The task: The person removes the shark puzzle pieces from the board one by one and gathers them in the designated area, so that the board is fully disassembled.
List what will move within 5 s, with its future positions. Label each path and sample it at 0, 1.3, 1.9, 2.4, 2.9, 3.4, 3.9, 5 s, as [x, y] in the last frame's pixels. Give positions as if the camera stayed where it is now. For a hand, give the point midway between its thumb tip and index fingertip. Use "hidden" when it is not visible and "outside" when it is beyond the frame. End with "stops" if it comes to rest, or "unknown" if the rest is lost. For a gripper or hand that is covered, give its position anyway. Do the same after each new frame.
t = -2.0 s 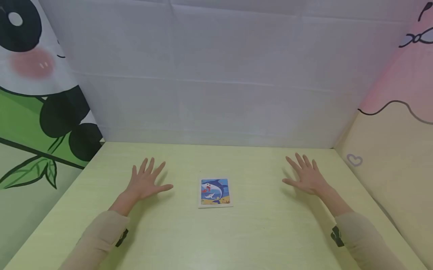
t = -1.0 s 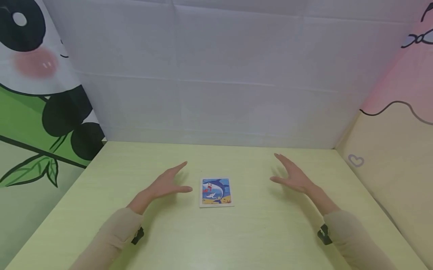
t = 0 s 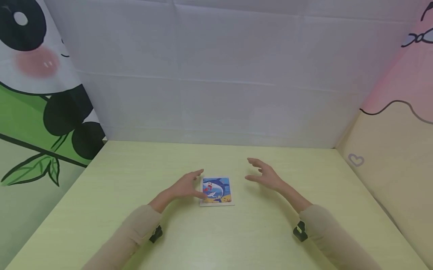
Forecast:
right hand: [241, 167] [224, 180] stops

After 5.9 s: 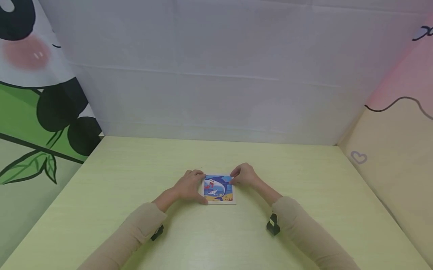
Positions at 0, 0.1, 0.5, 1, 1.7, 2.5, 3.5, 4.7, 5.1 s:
light blue corner puzzle piece: [227, 179] [227, 179] [227, 179] [227, 178] [225, 178] [230, 174] [256, 178] stops
right hand: [224, 179] [225, 179] [224, 179] [224, 179] [222, 177] [229, 172] [253, 175] [253, 176] [246, 173]

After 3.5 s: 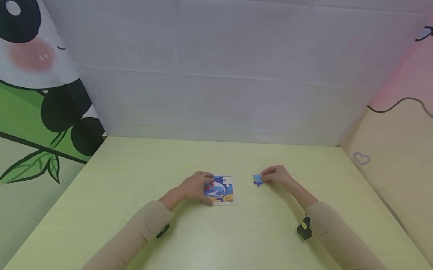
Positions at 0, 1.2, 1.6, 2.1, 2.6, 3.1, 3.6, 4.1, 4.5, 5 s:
right hand: [255, 176] [255, 177] [248, 174] [225, 175] [218, 179] [218, 179] stops

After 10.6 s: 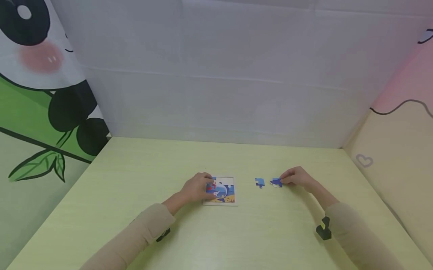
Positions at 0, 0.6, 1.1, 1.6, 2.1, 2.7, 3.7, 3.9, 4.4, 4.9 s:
right hand: [274, 180] [273, 181] [273, 181] [271, 179] [258, 172] [226, 172] [210, 180] stops

